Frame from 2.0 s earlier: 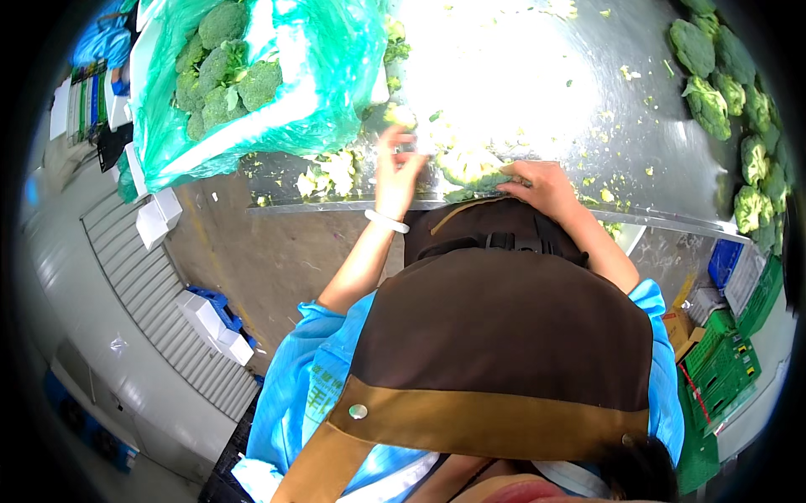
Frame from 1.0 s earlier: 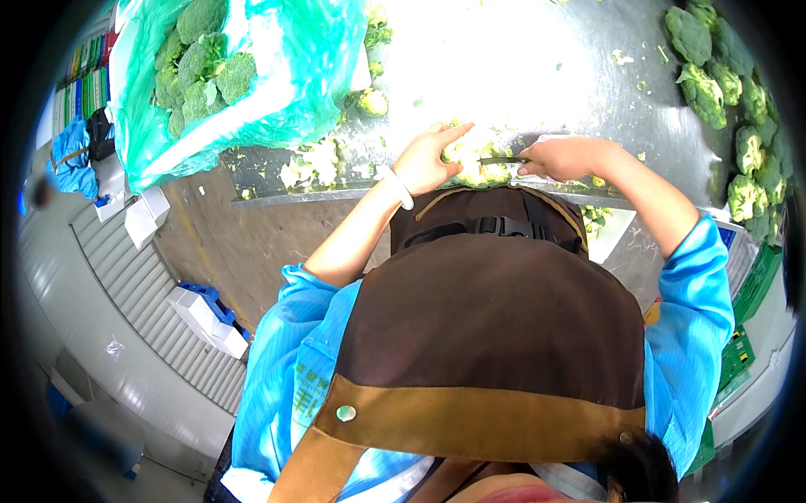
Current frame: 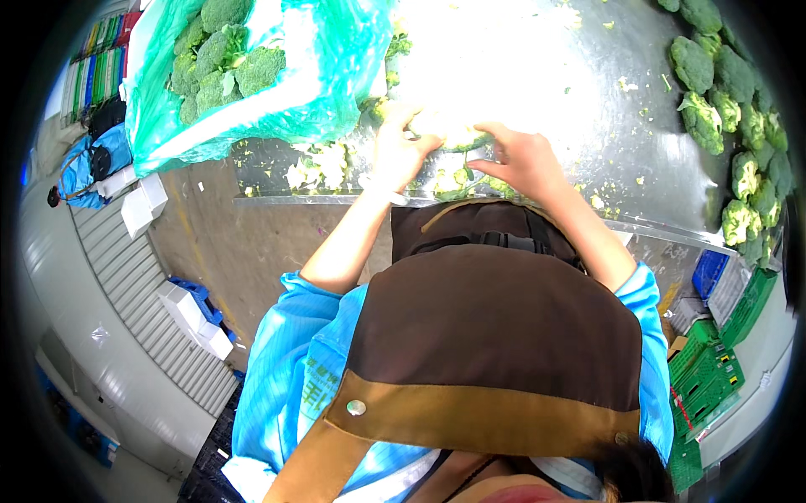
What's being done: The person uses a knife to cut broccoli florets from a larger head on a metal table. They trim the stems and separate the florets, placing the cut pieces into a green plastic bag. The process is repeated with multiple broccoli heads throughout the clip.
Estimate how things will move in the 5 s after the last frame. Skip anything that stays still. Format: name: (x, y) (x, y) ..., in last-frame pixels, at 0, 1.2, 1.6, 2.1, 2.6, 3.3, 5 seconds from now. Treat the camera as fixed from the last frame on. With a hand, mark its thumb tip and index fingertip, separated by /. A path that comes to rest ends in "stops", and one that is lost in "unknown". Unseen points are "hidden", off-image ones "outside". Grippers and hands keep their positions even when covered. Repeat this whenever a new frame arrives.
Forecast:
curved knife with wooden handle: hidden (463, 149) (503, 116) (515, 129) (599, 152) (595, 149) (533, 134)
partly trimmed broccoli head: (453, 132) (447, 166) (416, 153) (455, 126) (505, 139) (498, 115) (495, 85)
broccoli floret: hidden hidden hidden hidden (575, 161) (579, 138) (609, 185)
left hand: (439, 139)/(428, 106) (436, 153)/(458, 139) (404, 153)/(385, 126) (450, 144)/(423, 92) (502, 134)/(510, 107) (502, 139)/(500, 74) (487, 96)/(479, 83)
right hand: (481, 159)/(482, 130) (505, 153)/(495, 143) (505, 140)/(498, 119) (480, 169)/(484, 120) (574, 171)/(575, 172) (593, 134)/(574, 124) (555, 161)/(550, 146)

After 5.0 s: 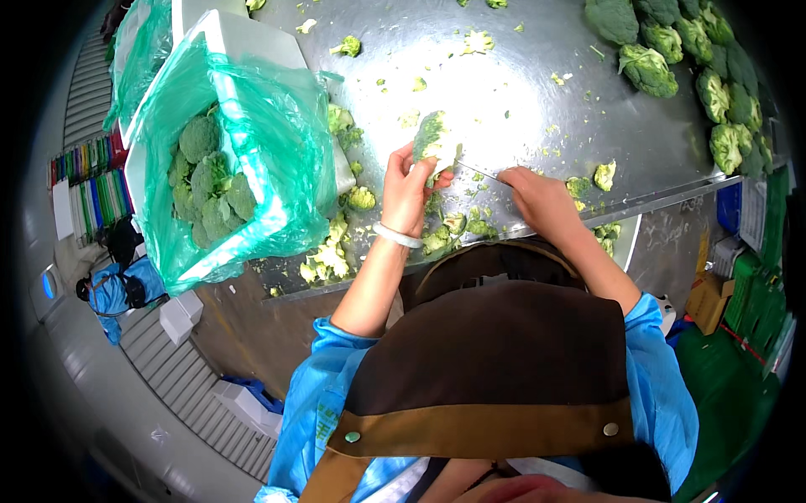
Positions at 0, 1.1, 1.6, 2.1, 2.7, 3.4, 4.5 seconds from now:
curved knife with wooden handle: (486, 175) (502, 177) (547, 161) (499, 164) (504, 171) (531, 179) (527, 173)
partly trimmed broccoli head: (436, 145) (476, 159) (491, 155) (476, 160) (491, 178) (513, 173) (509, 192)
left hand: (431, 160)/(423, 148) (466, 168)/(468, 170) (481, 163)/(488, 144) (478, 172)/(463, 144) (489, 184)/(490, 166) (502, 175)/(510, 168) (506, 199)/(513, 186)
right hand: (515, 190)/(504, 179) (513, 198)/(509, 192) (527, 190)/(527, 167) (523, 191)/(515, 180) (517, 198)/(517, 195) (530, 206)/(525, 190) (518, 209)/(526, 193)

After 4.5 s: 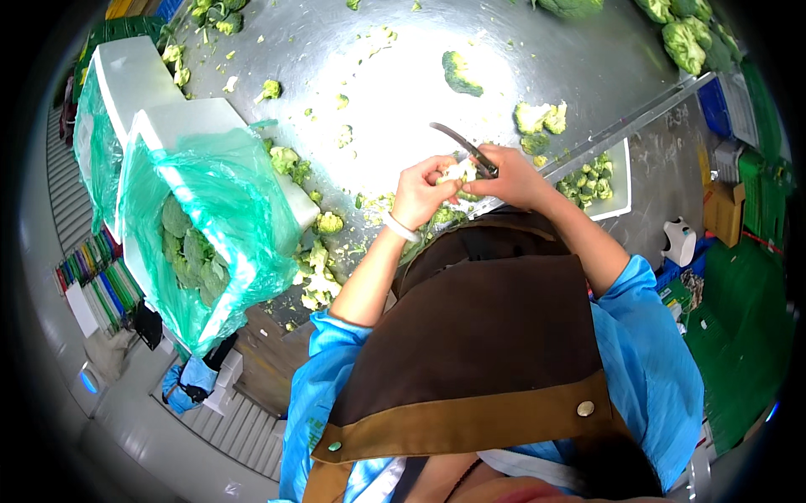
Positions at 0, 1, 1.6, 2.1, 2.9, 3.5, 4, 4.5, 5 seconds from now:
curved knife with wooden handle: (470, 148) (535, 99) (503, 122) (528, 122) (559, 125) (656, 207) (507, 145) (650, 191) (573, 139)
large broccoli chunk: (461, 73) (450, 77) (480, 166) (485, 173) hidden hidden hidden hidden hidden
handful of broccoli florets: (539, 119) (536, 120) (541, 118) (541, 118) (537, 135) (627, 199) hidden hidden hidden
left hand: (458, 181)/(462, 166) (446, 78)/(444, 64) (472, 165)/(479, 156) (475, 171)/(476, 161) (513, 148)/(537, 112) (585, 158)/(619, 142) (439, 129)/(428, 111) (511, 98)/(514, 75) (385, 168)/(368, 146)
right hand: (470, 188)/(477, 168) (524, 123)/(523, 107) (499, 175)/(494, 154) (532, 174)/(538, 155) (533, 152)/(544, 118) (636, 210)/(644, 193) (504, 184)/(503, 162) (632, 203)/(632, 201) (567, 165)/(567, 160)

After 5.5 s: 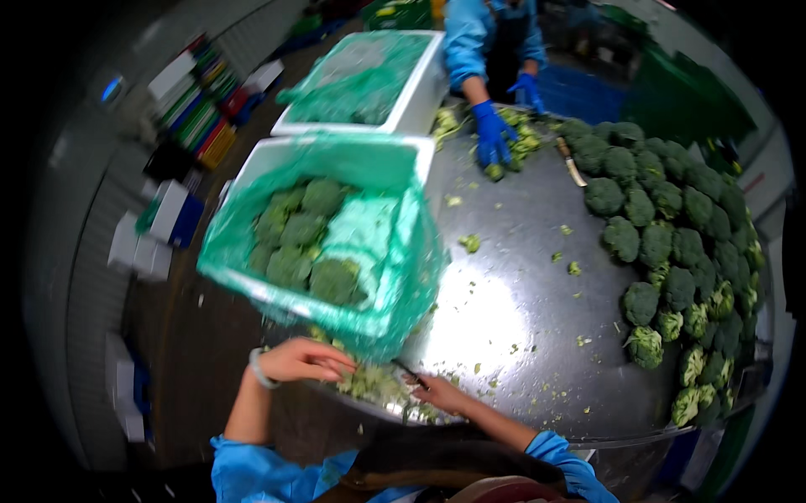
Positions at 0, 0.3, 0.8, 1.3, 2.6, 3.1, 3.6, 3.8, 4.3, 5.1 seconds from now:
curved knife with wooden handle: (413, 376) (479, 367) (515, 388) (511, 388) (436, 391) (433, 400) (448, 395) (440, 392) (499, 356) (528, 358)
large leafy broccoli head: (335, 282) (330, 282) (333, 234) (304, 217) (427, 396) (393, 400) (419, 406) (419, 417) (422, 374) (460, 354)
left hand: (334, 374)/(349, 366) (323, 283)/(329, 249) (327, 250)/(320, 211) (274, 216)/(293, 206) (410, 402)/(411, 374) (375, 424)/(377, 374) (393, 404)/(416, 373) (395, 404)/(419, 380) (395, 388)/(409, 356) (444, 353)/(446, 331)
right hand: (416, 396)/(408, 378) (463, 382)/(458, 376) (496, 398)/(495, 391) (493, 395)/(489, 388) (474, 391)/(472, 388) (473, 396)/(446, 375) (481, 390)/(460, 374) (479, 383)/(453, 364) (477, 376)/(473, 366) (497, 379)/(513, 354)

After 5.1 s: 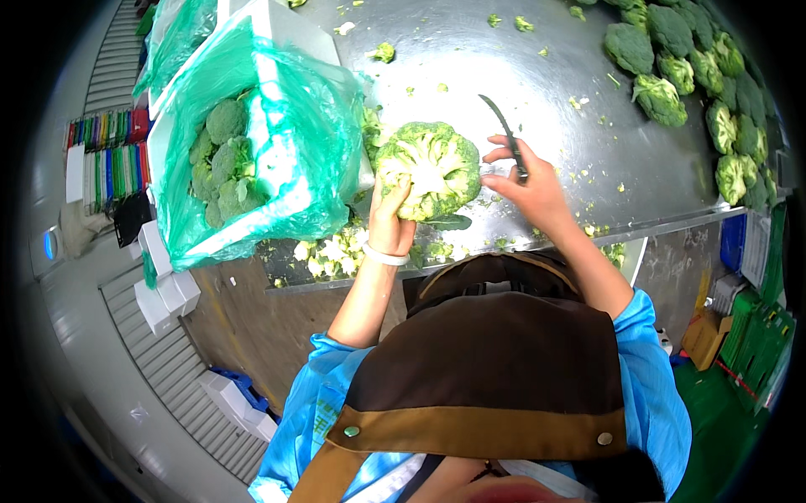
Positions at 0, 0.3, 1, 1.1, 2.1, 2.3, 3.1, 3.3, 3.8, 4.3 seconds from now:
curved knife with wooden handle: (511, 141) (526, 122) (520, 167) (519, 164) (513, 165) (513, 160) (525, 162) (521, 170) (556, 100) hidden
large leafy broccoli head: (428, 171) (457, 158) (482, 142) (483, 141) (491, 149) (490, 147) (484, 147) (491, 146) (472, 149) (448, 139)
broccoli floret: hidden hidden hidden hidden hidden hidden (520, 156) (525, 164) (591, 180) (591, 180)
left hand: (406, 180)/(401, 154) (441, 185)/(426, 139) (471, 148)/(459, 113) (470, 147)/(459, 113) (488, 158)/(464, 118) (491, 154)/(463, 117) (488, 150)/(461, 113) (494, 145)/(467, 110) (465, 146)/(447, 117) (437, 144)/(415, 123)
right hand: (483, 182)/(492, 144) (495, 160)/(499, 131) (539, 179)/(525, 166) (537, 175)/(526, 165) (544, 181)/(534, 174) (542, 176)/(541, 172) (546, 176)/(542, 175) (536, 186)/(534, 179) (548, 105)/(552, 89) (567, 25)/(575, 7)

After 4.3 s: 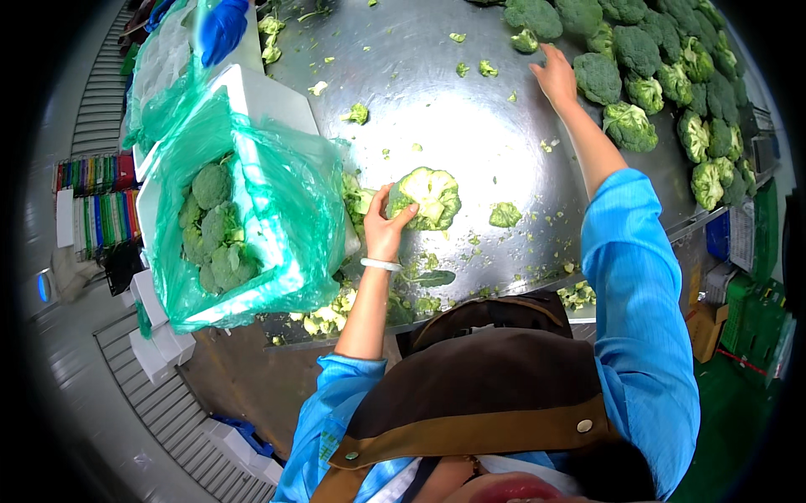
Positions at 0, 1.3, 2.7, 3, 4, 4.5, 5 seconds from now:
curved knife with wooden handle: hidden (486, 232) (521, 227) (446, 286) (448, 275) (427, 292) (542, 214)
large leafy broccoli head: (426, 199) (450, 224) (404, 279) (426, 291) (423, 300) (416, 267) (463, 234)
left hand: (415, 206)/(393, 185) (448, 230)/(422, 199) (383, 285)/(373, 255) (400, 301)/(397, 269) (403, 321)/(396, 291) (417, 278)/(394, 247) (450, 246)/(445, 209)
right hand: (534, 64)/(540, 43) (522, 237)/(500, 221) (537, 254)/(532, 227) (485, 270)/(457, 258) (476, 250)/(453, 232) (450, 297)/(423, 268) (541, 244)/(545, 218)

